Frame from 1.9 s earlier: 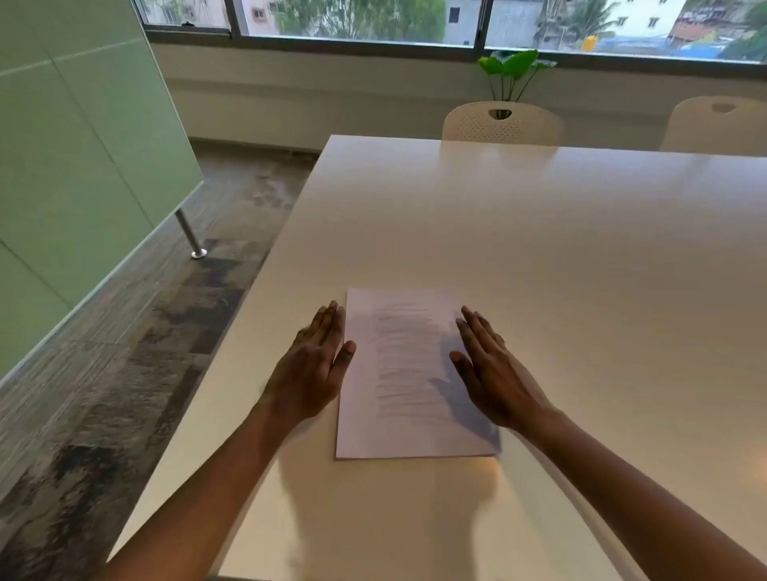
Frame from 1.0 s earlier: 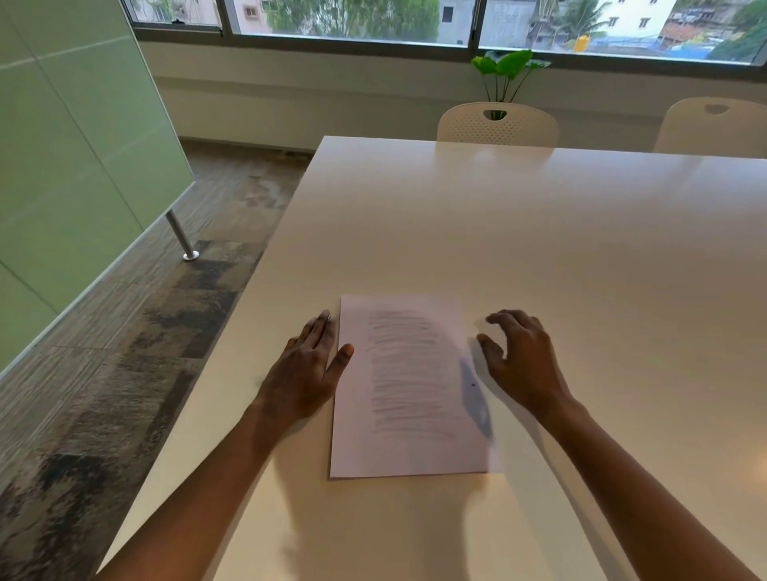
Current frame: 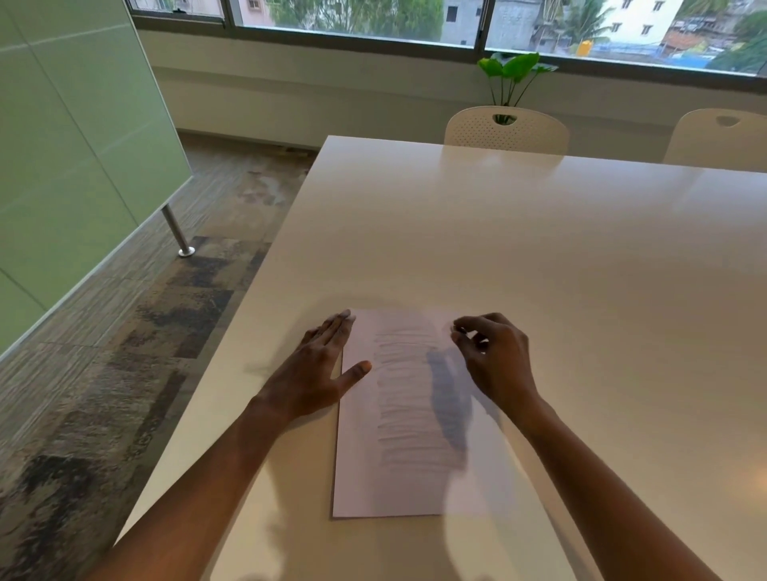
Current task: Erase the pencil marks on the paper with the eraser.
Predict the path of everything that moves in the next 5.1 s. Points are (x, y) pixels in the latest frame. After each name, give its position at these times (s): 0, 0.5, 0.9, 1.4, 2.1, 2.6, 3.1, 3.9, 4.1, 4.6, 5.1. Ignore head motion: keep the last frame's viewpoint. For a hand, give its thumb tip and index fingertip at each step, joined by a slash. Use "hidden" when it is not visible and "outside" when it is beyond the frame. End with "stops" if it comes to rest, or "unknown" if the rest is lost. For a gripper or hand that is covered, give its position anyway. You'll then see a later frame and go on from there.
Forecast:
small eraser: (467, 334) (393, 330) (387, 336) (391, 329) (385, 326) (376, 344) (401, 330) (410, 332) (411, 333) (415, 337) (409, 340)
left hand: (366, 362)/(350, 311) (362, 351)/(357, 313) (365, 343)/(362, 317) (363, 346)/(361, 318) (363, 346)/(361, 317) (364, 346)/(362, 318) (363, 347)/(361, 318) (363, 347)/(361, 316) (365, 346)/(361, 316) (363, 355)/(362, 325) (362, 353)/(362, 324)
right hand: (456, 332)/(453, 325) (391, 332)/(388, 323) (393, 333)/(385, 328) (400, 327)/(392, 329) (392, 321)/(382, 326) (384, 343)/(373, 347) (416, 334)/(405, 336) (424, 333)/(416, 334) (385, 353)/(378, 357) (413, 339)/(405, 331) (416, 342)/(406, 338)

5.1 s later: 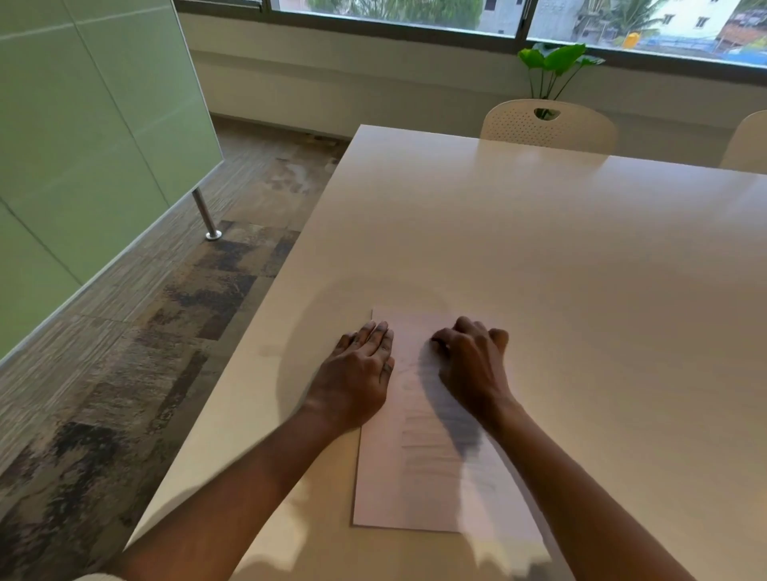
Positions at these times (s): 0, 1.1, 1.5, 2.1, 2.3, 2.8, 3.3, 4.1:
small eraser: (437, 344) (420, 356) (436, 350) (407, 372) (408, 370) (423, 360) (454, 342) (421, 343)
right hand: (444, 346)/(434, 341) (427, 361)/(417, 353) (443, 349)/(434, 341) (411, 376)/(404, 370) (410, 374)/(404, 369) (431, 365)/(424, 356) (463, 347)/(453, 338) (430, 344)/(422, 343)

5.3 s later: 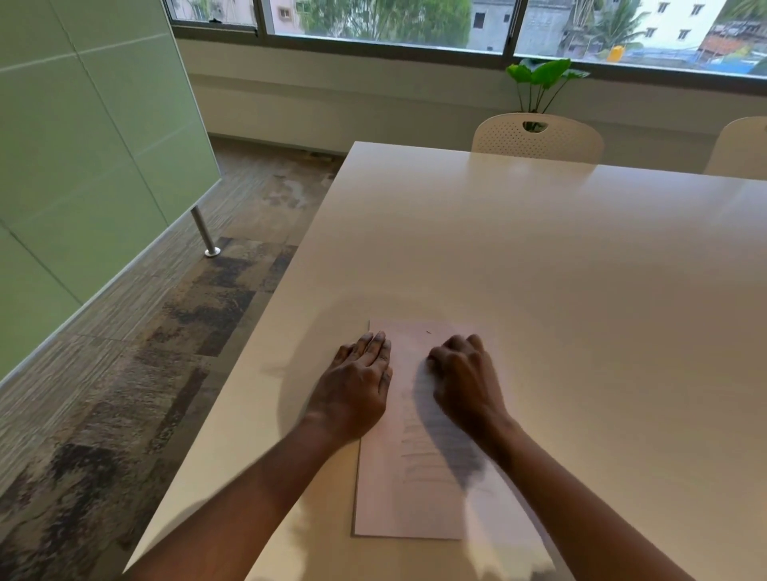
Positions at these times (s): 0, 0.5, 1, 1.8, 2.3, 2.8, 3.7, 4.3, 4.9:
small eraser: (431, 363) (412, 386) (441, 356) (454, 342) (404, 396) (401, 389) (418, 380) (413, 393) (403, 402)
left hand: (387, 364)/(387, 332) (386, 364)/(386, 331) (387, 364)/(386, 333) (387, 365)/(387, 334) (387, 365)/(386, 332) (388, 363)/(386, 331) (388, 364)/(386, 331) (390, 390)/(385, 354) (389, 389)/(386, 353)
right hand: (439, 365)/(432, 360) (416, 392)/(411, 384) (451, 355)/(441, 355) (462, 345)/(453, 346) (402, 408)/(397, 399) (406, 397)/(398, 395) (423, 382)/(413, 374) (416, 399)/(409, 388) (405, 411)/(398, 405)

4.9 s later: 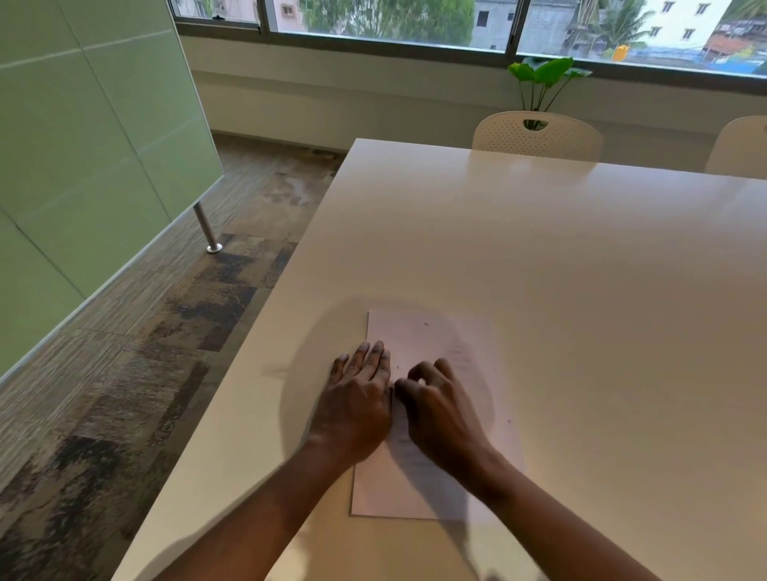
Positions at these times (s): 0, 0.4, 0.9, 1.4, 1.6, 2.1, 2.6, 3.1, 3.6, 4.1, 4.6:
small eraser: (400, 391) (403, 397) (427, 376) (461, 348) (418, 377) (452, 348) (458, 348) (432, 377) (429, 386) (463, 361) (475, 361)
right hand: (402, 399)/(396, 393) (406, 408)/(398, 402) (434, 382)/(424, 373) (470, 350)/(460, 344) (425, 382)/(418, 376) (461, 352)/(450, 349) (465, 350)/(455, 347) (442, 382)/(432, 378) (436, 395)/(429, 389) (468, 360)/(459, 358) (485, 363)/(475, 362)

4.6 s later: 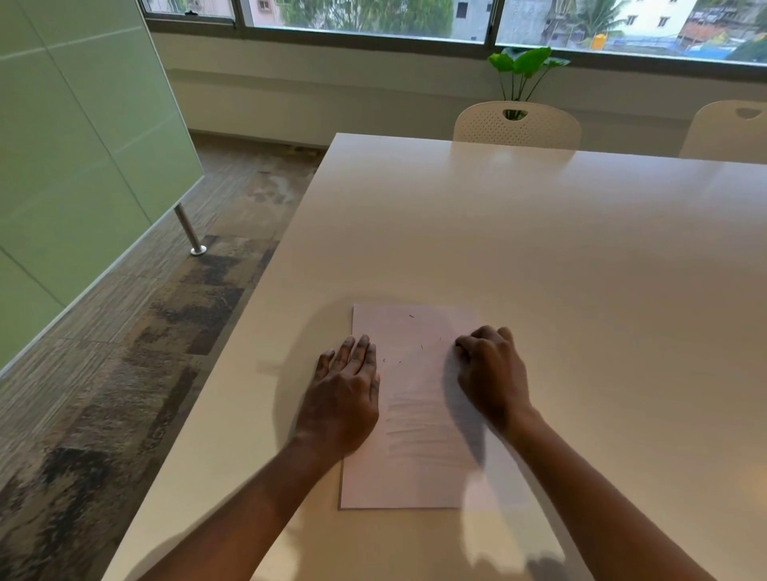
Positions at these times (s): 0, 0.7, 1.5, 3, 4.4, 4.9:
small eraser: (460, 350) (444, 352) (435, 326) (384, 401) (442, 363) (437, 364)
right hand: (470, 352)/(460, 351) (450, 354)/(442, 350) (444, 324)/(434, 323) (382, 416)/(375, 406) (448, 362)/(439, 359) (442, 375)/(438, 362)

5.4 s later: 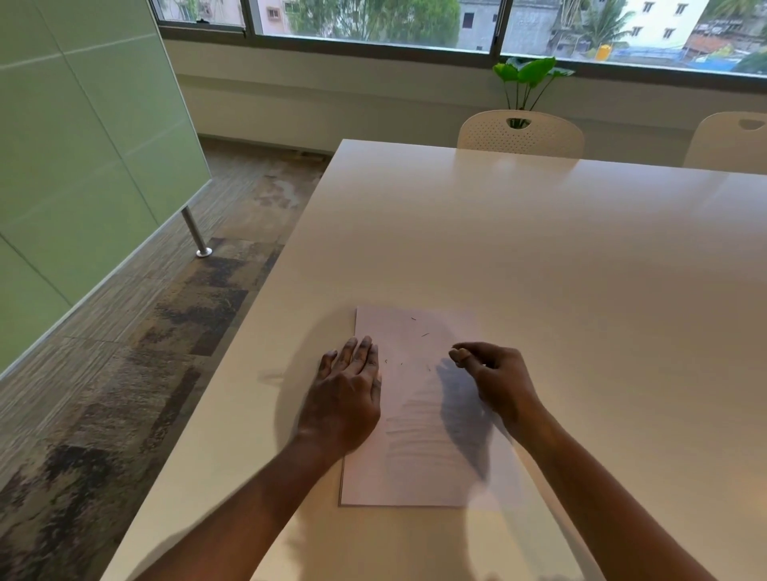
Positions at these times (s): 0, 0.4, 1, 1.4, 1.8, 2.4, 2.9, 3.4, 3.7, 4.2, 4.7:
small eraser: (458, 355) (419, 389) (428, 386) (447, 365) (459, 362) (458, 359) (399, 415) (416, 398) (414, 395) (390, 425) (406, 415)
right hand: (454, 349)/(451, 344) (421, 398)/(416, 380) (432, 390)/(426, 388) (456, 365)/(446, 366) (466, 360)/(455, 359) (460, 366)/(453, 359) (400, 419)/(387, 411) (416, 404)/(408, 400) (414, 407)/(405, 394) (395, 438)/(382, 432) (415, 427)/(399, 423)

